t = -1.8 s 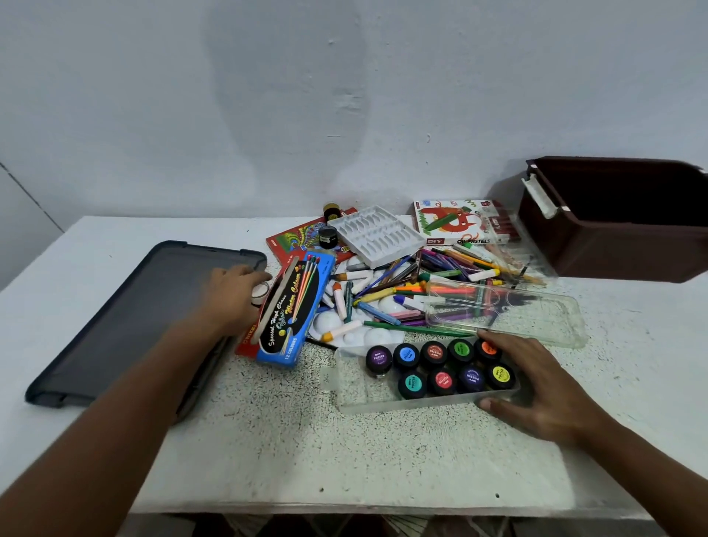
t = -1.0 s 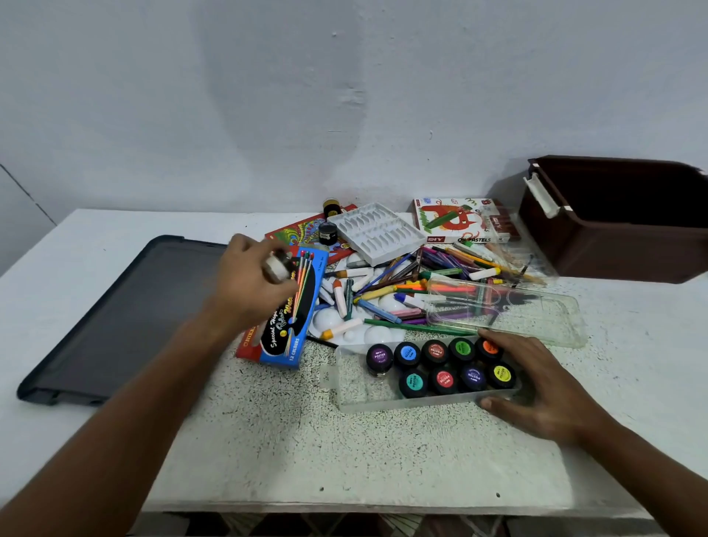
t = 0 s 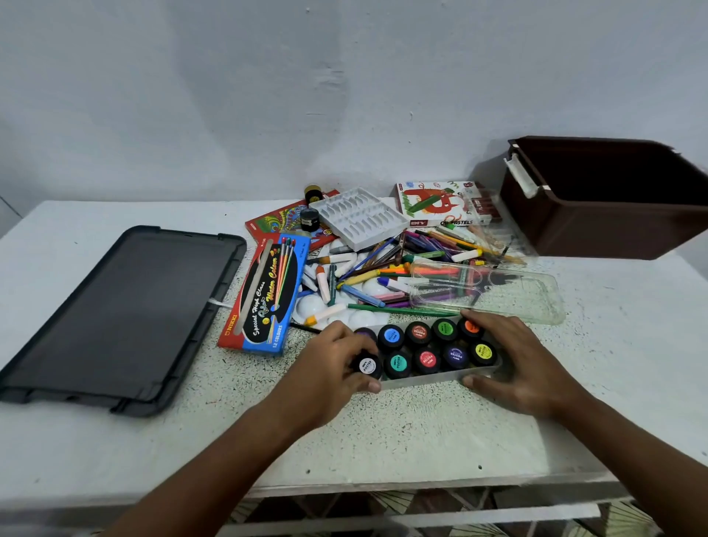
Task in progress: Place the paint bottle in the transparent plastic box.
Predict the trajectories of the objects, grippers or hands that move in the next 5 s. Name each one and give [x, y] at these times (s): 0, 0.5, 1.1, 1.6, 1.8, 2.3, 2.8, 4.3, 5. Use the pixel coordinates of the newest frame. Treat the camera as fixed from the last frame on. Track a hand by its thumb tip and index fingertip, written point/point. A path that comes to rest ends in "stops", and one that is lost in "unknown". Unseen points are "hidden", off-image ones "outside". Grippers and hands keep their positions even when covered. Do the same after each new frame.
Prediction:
black paint bottle: [310, 220] [310, 220] [310, 220] [314, 214] [319, 220] [338, 239] [336, 319] [335, 344] [337, 342]
left hand: [383, 383]/[380, 347] [380, 334]/[371, 322] [329, 245]/[328, 234] [317, 225]/[310, 213] [322, 222]/[313, 203] [349, 253]/[343, 231] [346, 341]/[348, 303] [347, 364]/[351, 325] [334, 197]/[323, 186]

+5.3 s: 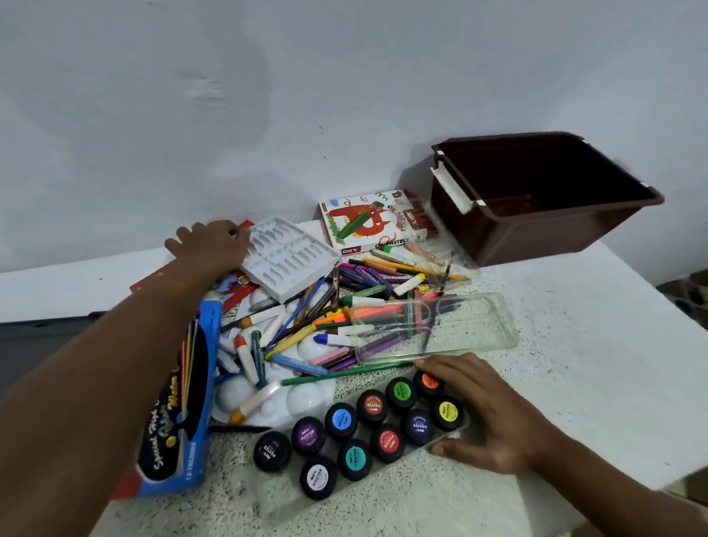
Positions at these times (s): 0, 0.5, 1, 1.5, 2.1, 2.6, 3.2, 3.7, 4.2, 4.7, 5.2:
ochre yellow paint bottle: [227, 225] [232, 220] [251, 438] [273, 488] [279, 502] stops
clear plastic paint bottle box: [361, 442] [361, 442] [370, 442] [370, 443] [371, 455] [367, 459] [362, 458] [360, 462] [359, 462] [364, 467] [368, 456]
clear plastic lid: [436, 329] [436, 329] [436, 329] [436, 329] [436, 329] [421, 324] [395, 327] [357, 440] [356, 441] [363, 448] [366, 434]
left hand: [247, 231]/[232, 232] [235, 223]/[240, 221] [267, 475]/[273, 421] [284, 525]/[288, 466] outside/[281, 483] [246, 506]/[249, 471] [243, 496]/[241, 476] [240, 494]/[243, 477] [238, 492]/[239, 477] [243, 511]/[241, 484] [288, 470]/[283, 441]
right hand: [431, 444]/[418, 359] [431, 446]/[418, 361] [437, 463]/[424, 379] [439, 475]/[431, 387] [438, 474]/[428, 384] [440, 358]/[419, 301] [423, 380]/[390, 302] [387, 497]/[330, 409] [368, 503]/[317, 417] [378, 460]/[352, 376] [437, 425]/[443, 366]

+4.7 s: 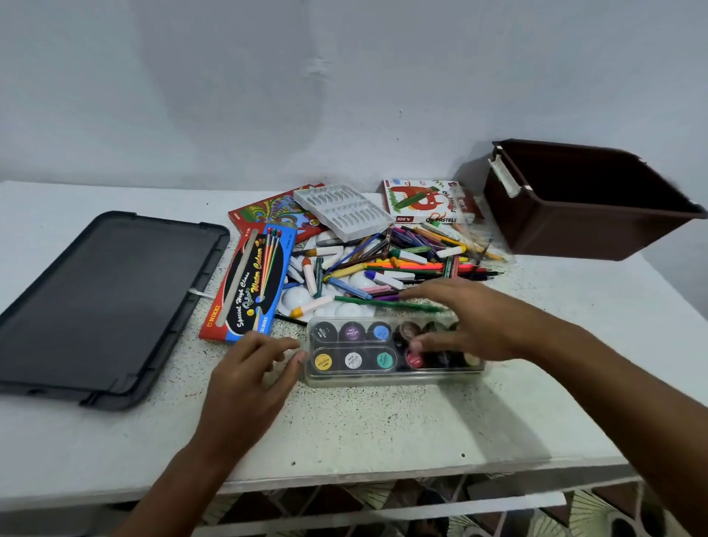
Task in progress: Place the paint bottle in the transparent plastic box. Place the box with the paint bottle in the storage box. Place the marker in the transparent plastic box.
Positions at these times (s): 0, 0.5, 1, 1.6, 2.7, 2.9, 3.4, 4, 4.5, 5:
white paint bottle: [353, 361] [353, 361] [353, 361] [353, 361] [578, 164] [558, 212] hidden hidden hidden hidden
clear plastic paint bottle box: [394, 354] [397, 354] [397, 352] [398, 351] [616, 153] [589, 199] [582, 218] stops
clear plastic lid: [394, 345] [397, 345] [396, 344] [397, 343] [614, 148] [586, 198] [578, 218] stops
clear ridged plastic tray: [483, 226] [483, 226] [483, 226] [483, 226] [483, 226] [483, 226] [483, 226] [483, 226] [482, 227] [465, 216]
left hand: [301, 356]/[300, 344] [333, 351]/[333, 328] [337, 338]/[301, 315] [361, 370]/[335, 295] [573, 185]/[548, 145] [550, 211]/[533, 196] [527, 221]/[519, 221] [475, 170]/[468, 167] [374, 226]/[354, 225] [358, 215]/[345, 214]
right hand: [407, 345]/[395, 291] [457, 348]/[469, 312] [459, 347]/[476, 327] [450, 353]/[447, 305] [628, 188]/[625, 133] [602, 217]/[589, 189] [606, 230]/[573, 221] [537, 183]/[531, 174] [456, 198]/[454, 193] [461, 216]/[463, 210]

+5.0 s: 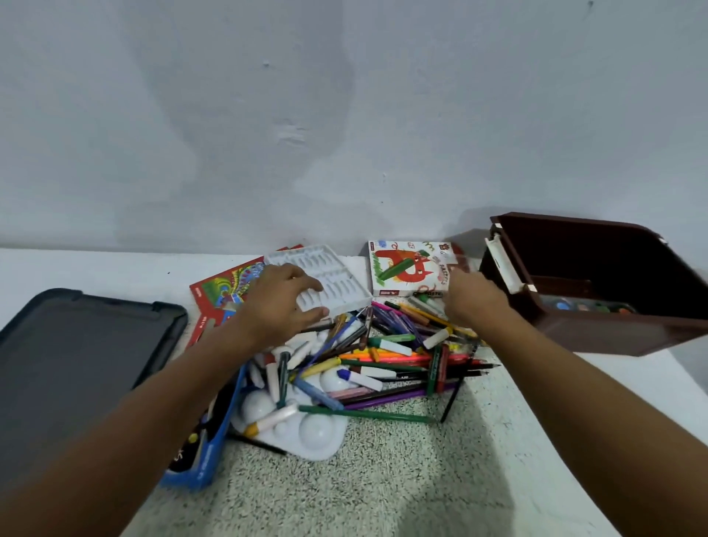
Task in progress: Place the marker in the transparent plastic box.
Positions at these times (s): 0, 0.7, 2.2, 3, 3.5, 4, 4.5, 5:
clear ridged plastic tray: [456, 297] [357, 398] [388, 477] stops
white marker with yellow cap: [437, 338] [437, 338] [433, 383] [458, 469] [459, 481] stops
white marker with dark green cap: [393, 347] [393, 347] [393, 347] [393, 347] [393, 347] [393, 347] [382, 343] [406, 361]
left hand: [329, 309]/[319, 294] [334, 472]/[312, 366] [356, 532]/[338, 439] [354, 533]/[338, 458] [352, 535]/[336, 458] outside/[337, 458] outside/[333, 456] outside/[333, 455]
right hand: [452, 296]/[454, 286] [387, 449]/[371, 425] [449, 367]/[429, 361] [445, 443]/[431, 442] [443, 450]/[424, 446] [412, 361]/[404, 347] [382, 343]/[377, 327] [396, 353]/[387, 328]

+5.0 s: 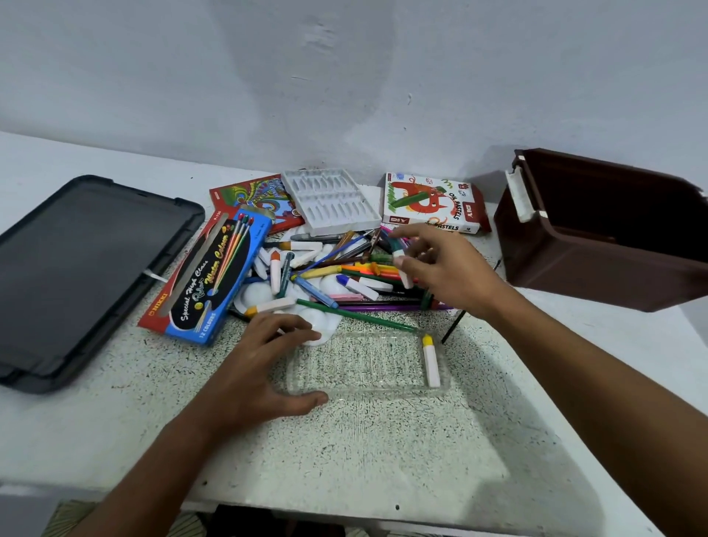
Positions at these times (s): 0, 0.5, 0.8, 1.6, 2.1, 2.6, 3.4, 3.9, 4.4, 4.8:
white marker with dark green cap: [403, 266] [416, 336] [420, 363] stops
white marker with blue cap: [358, 287] [358, 287] [358, 287] [358, 287] [358, 287] [346, 280] [403, 332] [410, 360] stops
right hand: [394, 257]/[389, 234] [408, 328]/[405, 307] [411, 345]/[408, 322] [404, 354]/[408, 335] [367, 277]/[367, 260] [344, 276]/[347, 265] [393, 321]/[395, 308] [399, 343]/[394, 320] [400, 353]/[396, 334] [368, 283]/[366, 263]

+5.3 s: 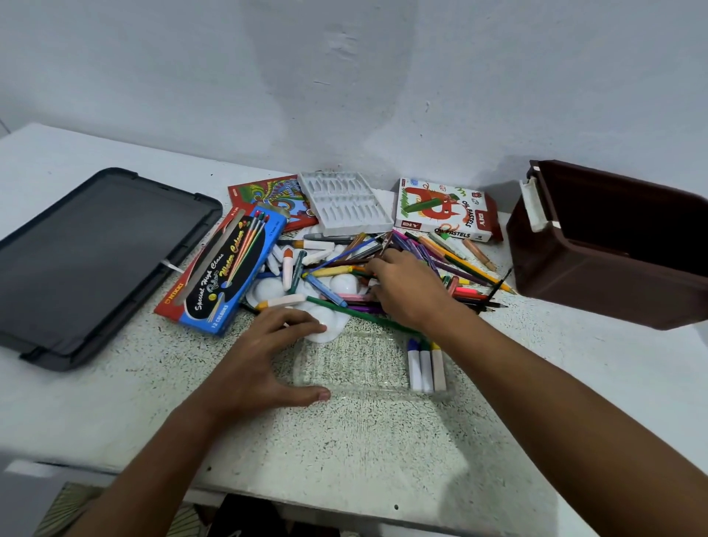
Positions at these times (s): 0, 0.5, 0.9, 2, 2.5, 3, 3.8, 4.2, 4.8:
white marker with brown cap: [374, 283] [399, 286] [404, 346] [405, 367] stops
white marker with light green cap: [455, 245] [455, 245] [455, 245] [455, 245] [447, 236] [451, 235] [393, 331] [394, 348] [393, 364]
left hand: [328, 398]/[327, 328] [328, 396]/[327, 330] [329, 398]/[328, 330] [330, 398]/[328, 327] [324, 369]/[321, 323] [329, 383]/[323, 327] [331, 397]/[328, 330] stops
right hand: [375, 279]/[369, 260] [397, 277]/[395, 260] [395, 335]/[396, 322] [421, 287]/[419, 283] [454, 240]/[452, 233] [451, 238]/[453, 230] [381, 327]/[387, 307] [379, 338]/[383, 312] [381, 362]/[384, 327]

